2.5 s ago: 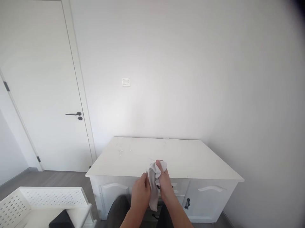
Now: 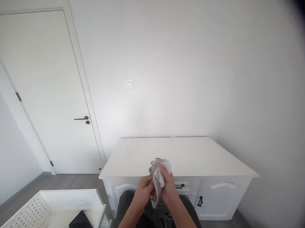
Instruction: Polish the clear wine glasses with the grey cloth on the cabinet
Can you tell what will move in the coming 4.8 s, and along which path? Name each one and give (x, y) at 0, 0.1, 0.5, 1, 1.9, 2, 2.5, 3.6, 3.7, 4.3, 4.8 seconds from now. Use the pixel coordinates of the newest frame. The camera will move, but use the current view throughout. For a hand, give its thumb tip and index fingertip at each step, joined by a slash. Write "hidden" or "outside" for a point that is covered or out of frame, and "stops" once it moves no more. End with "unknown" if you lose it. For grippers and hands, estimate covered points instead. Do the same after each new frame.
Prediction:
grey cloth: (159, 178) (159, 180) (154, 181) (156, 184) (160, 199) (163, 196) (158, 197) (157, 209) (165, 190) outside (152, 215)
clear wine glass: (155, 172) (154, 174) (150, 175) (152, 179) (155, 196) (156, 196) (149, 188) (137, 196) (138, 195) (141, 204) (137, 205)
left hand: (159, 178)/(157, 190) (153, 179)/(154, 194) (155, 184)/(152, 194) (158, 186)/(155, 194) (158, 205)/(157, 213) (159, 205)/(158, 213) (157, 202)/(160, 209) (149, 189)/(142, 184) (147, 186)/(141, 182) (150, 204)/(150, 192) (147, 200)/(142, 189)
right hand: (160, 164)/(157, 161) (161, 164)/(155, 164) (152, 164)/(153, 163) (153, 169)/(153, 168) (157, 197)/(160, 201) (156, 192)/(159, 198) (160, 181)/(153, 177) (156, 195)/(152, 193) (166, 181)/(163, 179) outside/(146, 220) (147, 213)/(144, 208)

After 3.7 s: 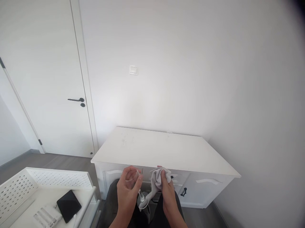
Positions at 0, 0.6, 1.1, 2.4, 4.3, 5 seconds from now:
grey cloth: (158, 181) (141, 215) (143, 201) (165, 189) (162, 145) (136, 136)
clear wine glass: (135, 184) (138, 193) (134, 193) (151, 195) (168, 142) (169, 138)
left hand: (143, 175)/(136, 171) (145, 192)/(145, 181) (142, 189)/(137, 178) (157, 203)/(158, 189) unknown
right hand: (161, 172)/(157, 170) (143, 219)/(137, 205) (139, 199)/(136, 195) (158, 183)/(158, 190) (161, 145)/(161, 143) (136, 136)/(136, 137)

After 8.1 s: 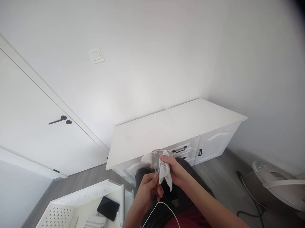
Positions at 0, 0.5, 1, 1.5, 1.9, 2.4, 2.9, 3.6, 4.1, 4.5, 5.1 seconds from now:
grey cloth: (162, 167) (164, 154) (161, 172) (162, 177) (163, 169) (165, 173) (179, 151) (157, 169) (162, 180) (163, 172) (159, 174)
clear wine glass: (156, 163) (158, 164) (157, 175) (158, 180) (160, 172) (163, 175) (164, 174) (148, 165) (147, 167) (140, 168) (134, 168)
left hand: (158, 173)/(159, 187) (153, 174)/(151, 186) (149, 184)/(142, 197) (153, 187)/(147, 203) (157, 180)/(151, 193) (160, 183)/(155, 198) (160, 182)/(163, 198) (157, 175)/(157, 180) (156, 177)/(152, 187) (151, 177)/(147, 187) (148, 176)/(142, 188)
right hand: (160, 157)/(154, 154) (166, 149)/(165, 142) (165, 184)/(152, 158) (162, 186)/(151, 163) (165, 154)/(158, 155) (166, 158)/(160, 156) (189, 142)/(180, 143) (157, 184)/(165, 178) (161, 178)/(159, 168) (168, 162)/(171, 158) (168, 165)/(164, 159)

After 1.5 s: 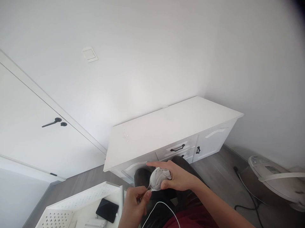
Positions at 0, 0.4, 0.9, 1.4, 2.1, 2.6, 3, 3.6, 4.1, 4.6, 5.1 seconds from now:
grey cloth: (160, 178) (161, 169) (163, 173) (176, 150) (155, 170) (160, 180) (161, 172) (157, 174) (158, 190) (156, 201) (175, 145)
clear wine glass: (156, 181) (158, 172) (161, 175) (162, 174) (145, 166) (144, 167) (137, 169) (131, 169) (139, 164) (143, 163) (142, 160)
left hand: (151, 188)/(145, 205) (155, 181)/(148, 194) (158, 184)/(153, 198) (158, 182)/(161, 198) (155, 175)/(155, 180) (154, 177)/(150, 188) (149, 178)/(145, 188) (145, 177)/(140, 190) (146, 175)/(141, 187) (149, 175)/(144, 187) (145, 172)/(148, 183)
right hand: (159, 188)/(148, 164) (163, 154)/(155, 155) (164, 158)/(157, 156) (186, 141)/(178, 142) (155, 185)/(163, 178) (159, 179)/(157, 168) (165, 162)/(168, 158) (166, 165)/(161, 159) (157, 173)/(148, 171) (149, 185)/(150, 187) (191, 141)/(183, 135)

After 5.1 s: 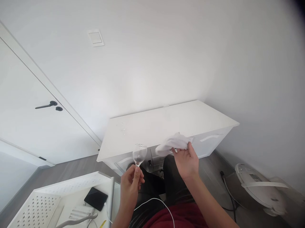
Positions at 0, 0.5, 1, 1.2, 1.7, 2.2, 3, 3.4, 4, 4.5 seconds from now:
grey cloth: (173, 144) (160, 151) (163, 151) (155, 150) (154, 155) (165, 162) (154, 171) (147, 168) (147, 183) (147, 180)
clear wine glass: (139, 156) (158, 156) (162, 156) (156, 153) (157, 155) (170, 162) (150, 162) (140, 164) (140, 172) (141, 172)
left hand: (140, 168)/(142, 178) (158, 167)/(156, 181) (161, 167)/(156, 181) (157, 158)/(156, 172) (157, 163)/(157, 176) (158, 175)/(154, 185) (143, 165)/(145, 154) (146, 160)/(140, 152) (143, 166)/(140, 164) (145, 164)/(141, 162)
right hand: (190, 142)/(182, 136) (166, 149)/(160, 148) (158, 151)/(161, 149) (153, 149)/(153, 150) (153, 154)/(154, 152) (164, 168)/(164, 156) (153, 171)/(151, 169) (148, 173)/(144, 170) (146, 181)/(144, 183) (144, 180)/(139, 185)

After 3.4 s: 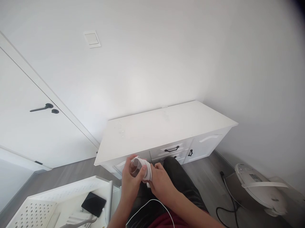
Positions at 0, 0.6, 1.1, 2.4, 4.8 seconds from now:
grey cloth: (146, 171) (145, 188) (146, 185) (152, 182) (159, 116)
clear wine glass: (138, 168) (137, 176) (136, 176) (138, 175) (163, 111)
left hand: (144, 163)/(138, 156) (141, 170)/(138, 167) (143, 168)/(139, 166) (152, 175)/(147, 168) unknown
right hand: (147, 177)/(142, 173) (145, 186)/(142, 187) (142, 185)/(137, 191) (150, 164)/(148, 174) (157, 116)/(159, 116)

